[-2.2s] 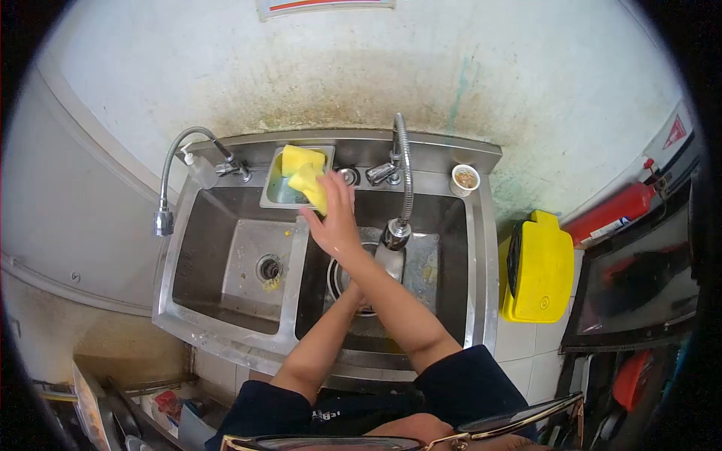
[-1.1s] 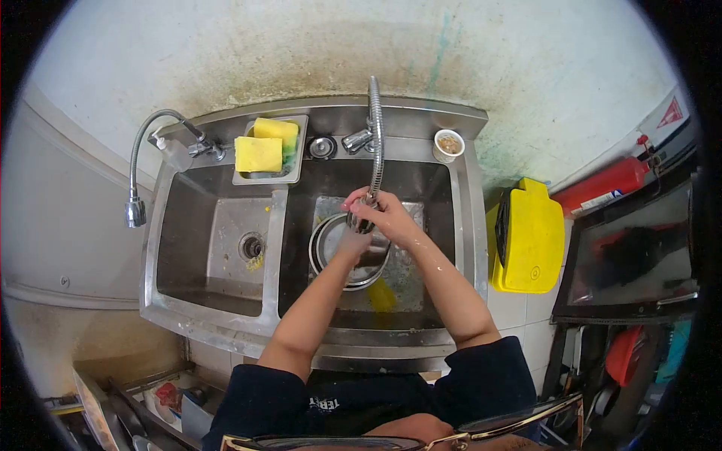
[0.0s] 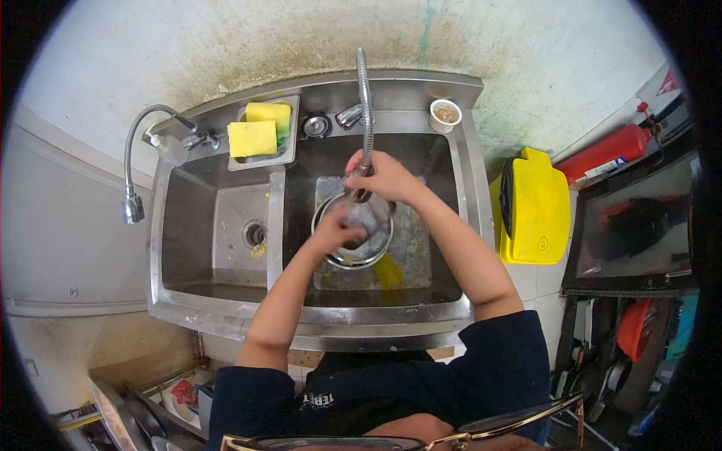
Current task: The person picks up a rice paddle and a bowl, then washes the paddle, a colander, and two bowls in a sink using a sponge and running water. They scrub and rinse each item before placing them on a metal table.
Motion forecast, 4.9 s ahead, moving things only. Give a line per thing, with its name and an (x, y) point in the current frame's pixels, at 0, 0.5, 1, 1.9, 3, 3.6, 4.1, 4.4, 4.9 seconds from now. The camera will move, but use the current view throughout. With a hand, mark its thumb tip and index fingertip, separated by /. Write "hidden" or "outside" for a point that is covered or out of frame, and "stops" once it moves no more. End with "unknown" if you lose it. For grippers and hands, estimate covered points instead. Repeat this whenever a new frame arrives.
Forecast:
small steel bowl: (361, 223) (367, 211) (352, 219) (351, 224) (380, 241) (365, 219) (324, 234) (216, 353) outside
flexible faucet spray head: (361, 186) (371, 199) (383, 176) (380, 180) (374, 185) (393, 181) (392, 172) hidden hidden
left hand: (362, 229)/(360, 210) (340, 246)/(351, 242) (323, 262)/(332, 258) (328, 249)/(342, 242) (359, 259)/(365, 245) (326, 266)/(333, 262) (286, 221)/(293, 223) (208, 307)/(216, 290) outside
right hand: (350, 180)/(353, 173) (359, 191)/(363, 183) (372, 174)/(375, 163) (371, 175)/(374, 166) (360, 180)/(362, 172) (381, 179)/(384, 169) (382, 174)/(379, 157) (351, 204)/(349, 201) (317, 252)/(327, 250)

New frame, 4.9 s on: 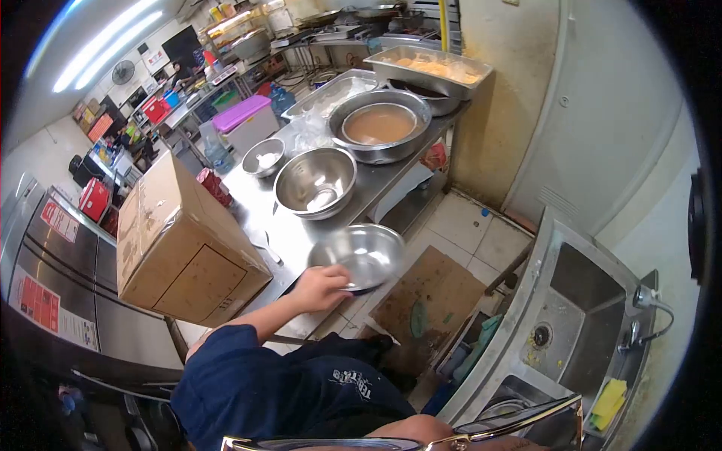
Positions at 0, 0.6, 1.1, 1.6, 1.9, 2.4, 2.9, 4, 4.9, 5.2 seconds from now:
yellow sponge: (606, 403) (606, 403) (606, 403) (606, 403) (606, 403) (608, 393) (618, 397) (557, 385) (552, 359) (550, 357)
small steel bowl: (357, 257) (291, 240) (343, 279) stops
deep steel bowl: (495, 432) (495, 432) (497, 428) (510, 439) outside (506, 431) (508, 426) (537, 409) (552, 388) (531, 387)
left hand: (349, 293)/(342, 285) (296, 270)/(293, 266) (371, 283)/(373, 271) outside/(538, 433) outside (519, 414)/(539, 405) (516, 408)/(529, 400) (541, 393)/(569, 376) (567, 352)/(592, 343) (573, 346)/(583, 363)
right hand: (512, 406)/(505, 411) (474, 421)/(475, 422) (475, 438)/(474, 438) (508, 449)/(507, 449) outside (604, 393)/(614, 388) (619, 402)/(621, 403) (558, 382)/(561, 382) (548, 358)/(555, 362) (547, 356)/(554, 359)

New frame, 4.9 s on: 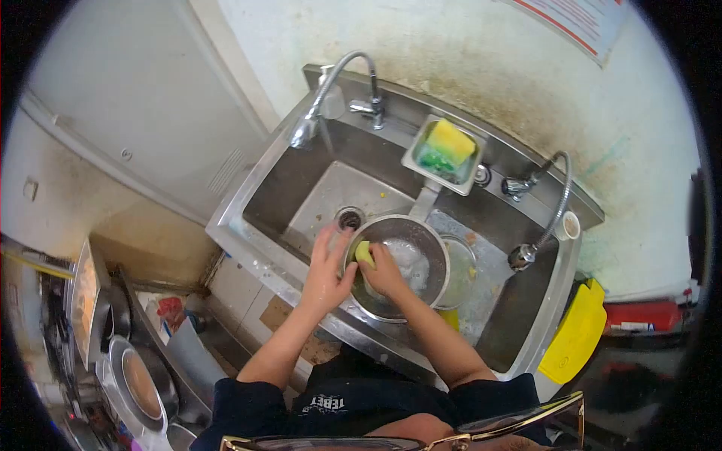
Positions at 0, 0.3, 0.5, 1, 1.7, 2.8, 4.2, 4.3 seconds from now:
yellow sponge: (364, 254) (363, 253) (363, 258) (393, 282) (376, 219) (474, 280) (473, 257) (464, 239)
deep steel bowl: (397, 267) (397, 266) (396, 266) (389, 258) (399, 257) (453, 291) (430, 272) (437, 279)
left hand: (350, 262)/(345, 225) (337, 277)/(362, 264) (337, 259)/(350, 239) (348, 254)/(351, 220) (361, 257)/(367, 221) (437, 252)/(442, 241) (394, 248)/(409, 250) (404, 256)/(417, 255)
right hand: (362, 259)/(369, 246) (360, 258)/(366, 244) (359, 258)/(366, 245) (399, 294)/(397, 288) (401, 227)/(388, 224) (460, 293)/(463, 276) (477, 259)/(472, 256) (474, 240)/(472, 239)

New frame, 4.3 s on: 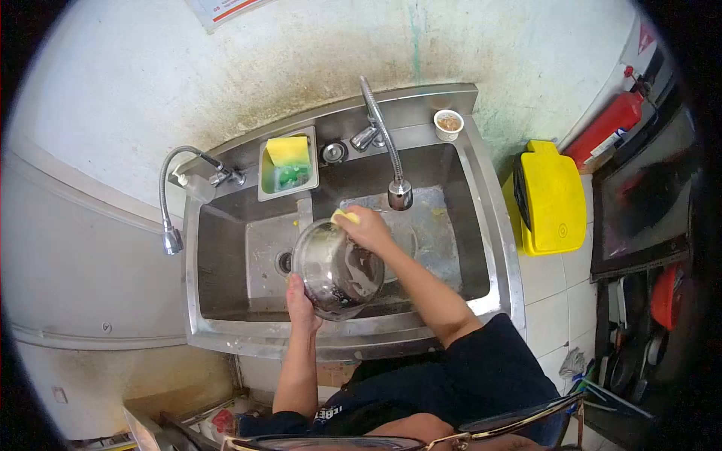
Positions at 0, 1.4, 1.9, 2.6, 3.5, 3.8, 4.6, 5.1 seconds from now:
yellow sponge: (344, 218) (303, 167) stops
deep steel bowl: (337, 268) (356, 267) (393, 249) (404, 233) (369, 229) (378, 240) (394, 237) (391, 240)
flexible faucet spray head: (399, 195) (399, 195) (399, 195) (393, 199) (392, 204) (385, 200) (385, 208) (379, 188)
left hand: (292, 272)/(306, 263) (324, 255)/(338, 252) (376, 226)/(383, 228) (389, 209)/(393, 211) (324, 226)/(345, 219) (330, 229)/(353, 225) (371, 263)/(377, 261) (365, 276)/(368, 272)
right hand: (343, 216)/(350, 213) (303, 172)/(308, 154) (395, 208)/(390, 206) (379, 195)/(381, 191) (383, 199)/(383, 193) (378, 191)/(379, 186) (375, 201)/(373, 198) (370, 189)/(370, 182)

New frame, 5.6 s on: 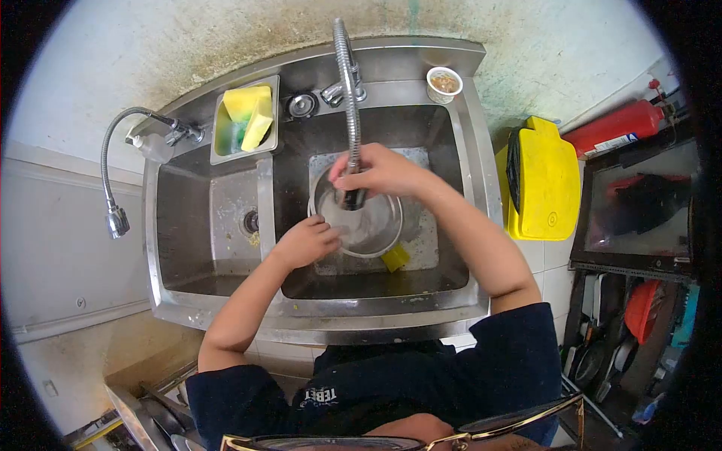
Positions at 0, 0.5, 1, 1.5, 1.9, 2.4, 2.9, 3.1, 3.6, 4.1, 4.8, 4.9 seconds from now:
deep steel bowl: (357, 211) (350, 214) (356, 228) (342, 245) (331, 254) (342, 242) (357, 225) (369, 219) (370, 212) (360, 215) (260, 259) (244, 306)
flexible faucet spray head: (352, 191) (384, 158) (342, 163) (355, 170) (355, 170) (355, 170) (347, 179) (366, 175) (347, 175) (338, 187) (364, 174) (364, 174)
left hand: (330, 245)/(332, 242) (322, 253)/(325, 248) (326, 268)/(332, 265) (316, 287)/(319, 285) (308, 300)/(310, 298) (323, 288)/(326, 285) (363, 222)/(364, 209) (373, 218)/(371, 205) (354, 250)/(363, 243) (342, 198)/(340, 198) (220, 296)/(224, 278) (243, 340)/(221, 322)
right hand: (338, 181)/(333, 175) (375, 161)/(374, 153) (331, 160)/(331, 151) (340, 197)/(348, 186) (332, 192)/(338, 187) (347, 170)/(352, 175) (340, 148)/(331, 140) (348, 164)/(352, 162) (330, 168)/(332, 167) (322, 176)/(325, 171) (349, 207)/(354, 201) (358, 210)/(367, 208)

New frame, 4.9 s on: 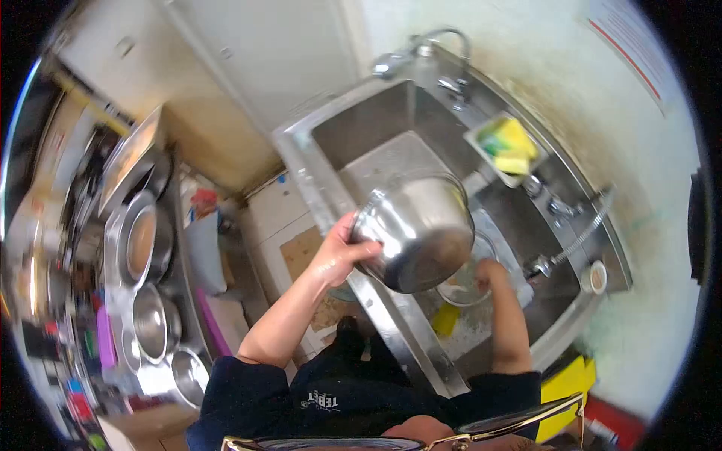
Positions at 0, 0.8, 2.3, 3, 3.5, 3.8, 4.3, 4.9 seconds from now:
yellow sponge: (512, 163) (512, 163) (512, 163) (512, 163) (512, 163) (512, 163) (501, 159) (435, 157)
deep steel bowl: (413, 231) (174, 383) hidden hidden hidden hidden hidden hidden
wide steel mixing bowl: (467, 274) (467, 274) (469, 268) (497, 282) (484, 252) (447, 220) (429, 212) (438, 205)
flexible faucet spray head: (539, 267) (539, 267) (539, 267) (539, 267) (549, 280) (549, 269) (542, 273) (542, 273)
left hand: (378, 244)/(375, 214) (193, 397)/(188, 395) (434, 297)/(440, 277) (472, 272)/(484, 233) (441, 238)/(482, 220) (395, 204)/(423, 162) (385, 202)/(399, 169) (394, 200)/(409, 171)
right hand: (475, 274)/(479, 280) (379, 347)/(363, 334) (497, 270)/(490, 271) (501, 264)/(497, 258) (534, 274)/(555, 270) (543, 248)/(574, 252) (498, 158)/(501, 158) (422, 169)/(438, 154)

